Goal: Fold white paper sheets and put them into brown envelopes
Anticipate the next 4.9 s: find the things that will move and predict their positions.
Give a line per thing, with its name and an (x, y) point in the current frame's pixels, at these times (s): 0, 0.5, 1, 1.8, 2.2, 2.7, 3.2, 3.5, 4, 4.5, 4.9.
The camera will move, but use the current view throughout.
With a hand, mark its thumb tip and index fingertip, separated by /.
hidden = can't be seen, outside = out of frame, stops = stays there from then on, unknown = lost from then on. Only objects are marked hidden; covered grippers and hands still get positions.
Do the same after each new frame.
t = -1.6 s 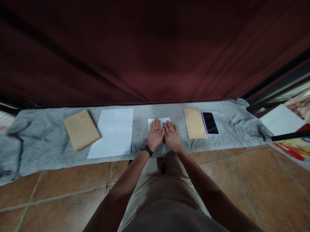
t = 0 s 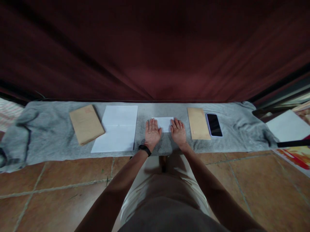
left hand: (160, 129)/(156, 121) (163, 131)/(162, 123) (165, 135)/(162, 126) (160, 137)/(156, 127) (160, 138)/(157, 128) (162, 141)/(160, 131) (162, 139)/(160, 130) (169, 130)/(167, 123) (158, 126)/(156, 119) (159, 122)/(158, 117) (158, 122)/(157, 120)
right hand: (172, 127)/(172, 121) (172, 127)/(172, 121) (172, 127)/(172, 121) (164, 132)/(163, 124) (166, 135)/(165, 128) (170, 136)/(169, 129) stops

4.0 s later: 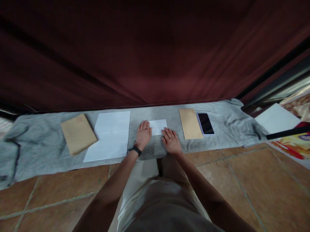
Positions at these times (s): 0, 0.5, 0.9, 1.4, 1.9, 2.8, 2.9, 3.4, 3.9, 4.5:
folded white paper sheet: (156, 128) (156, 128) (156, 128) (158, 134) stops
left hand: (151, 129)/(149, 123) (152, 125)/(151, 121) (151, 126)/(150, 124) (149, 140)/(155, 139) (148, 143)/(154, 134) (162, 139)/(160, 132) (161, 138)/(159, 130) (153, 139)/(152, 130) (152, 140)/(150, 131) (160, 149)/(156, 138)
right hand: (163, 139)/(162, 131) (163, 138)/(162, 131) (164, 137)/(164, 130) (174, 134)/(176, 126) (162, 142)/(157, 136) (161, 141)/(157, 134) (162, 141)/(158, 134) (156, 138)/(154, 131) (162, 136)/(162, 128) (165, 136)/(165, 129)

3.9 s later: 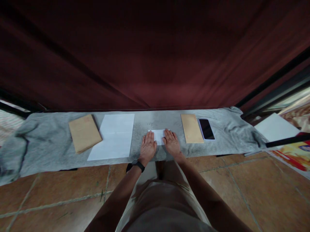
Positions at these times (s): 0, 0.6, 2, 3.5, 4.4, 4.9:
folded white paper sheet: (159, 137) (158, 137) (159, 137) (159, 137) (158, 137) (159, 144)
left hand: (155, 143)/(153, 133) (162, 151)/(159, 141) (163, 150)/(162, 140) (150, 140)/(149, 135) (151, 138)/(149, 141) (151, 143)/(149, 144)
right hand: (164, 139)/(164, 132) (167, 139)/(167, 132) (169, 151)/(167, 143) (167, 132)/(165, 128) (168, 135)/(167, 137) (168, 140)/(169, 140)

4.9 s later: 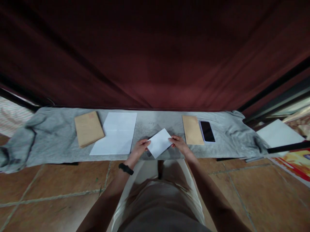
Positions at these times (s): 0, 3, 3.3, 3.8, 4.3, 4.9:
folded white paper sheet: (159, 143) (161, 141) stops
left hand: (152, 142)/(150, 143) (156, 145)/(155, 146) (154, 137)/(156, 136) (155, 134)/(157, 131) (162, 161)/(159, 149) (162, 162)/(160, 149)
right hand: (168, 139)/(170, 140) (167, 142)/(169, 142) (169, 140)/(170, 142) (163, 145)/(159, 144) (159, 146)/(155, 143) (155, 140)/(151, 136)

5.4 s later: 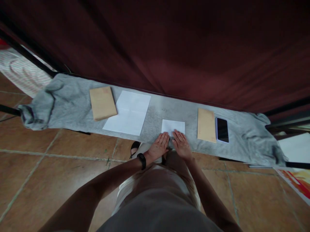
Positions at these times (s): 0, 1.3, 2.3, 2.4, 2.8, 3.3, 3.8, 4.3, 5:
folded white paper sheet: (173, 128) (174, 128) (173, 129) (174, 129) (178, 121) (174, 128) stops
left hand: (168, 150)/(169, 138) (173, 140)/(173, 131) (168, 125)/(168, 122) (168, 124)/(168, 123) (169, 124)/(174, 125) (165, 132)/(171, 131) (170, 146)/(173, 135) (170, 142)/(171, 132) (173, 134)/(175, 126)
right hand: (174, 141)/(172, 133) (180, 144)/(180, 135) (181, 143)/(180, 135) (181, 143)/(180, 135) (190, 141)/(192, 132) (178, 142)/(177, 133) (172, 141)/(171, 133) (175, 135)/(174, 127) (176, 131)/(176, 124)

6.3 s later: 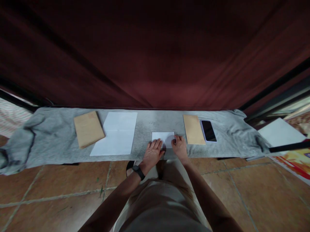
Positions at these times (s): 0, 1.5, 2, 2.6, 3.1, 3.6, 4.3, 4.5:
brown envelope: (89, 129) hidden hidden (111, 141) (132, 140) stops

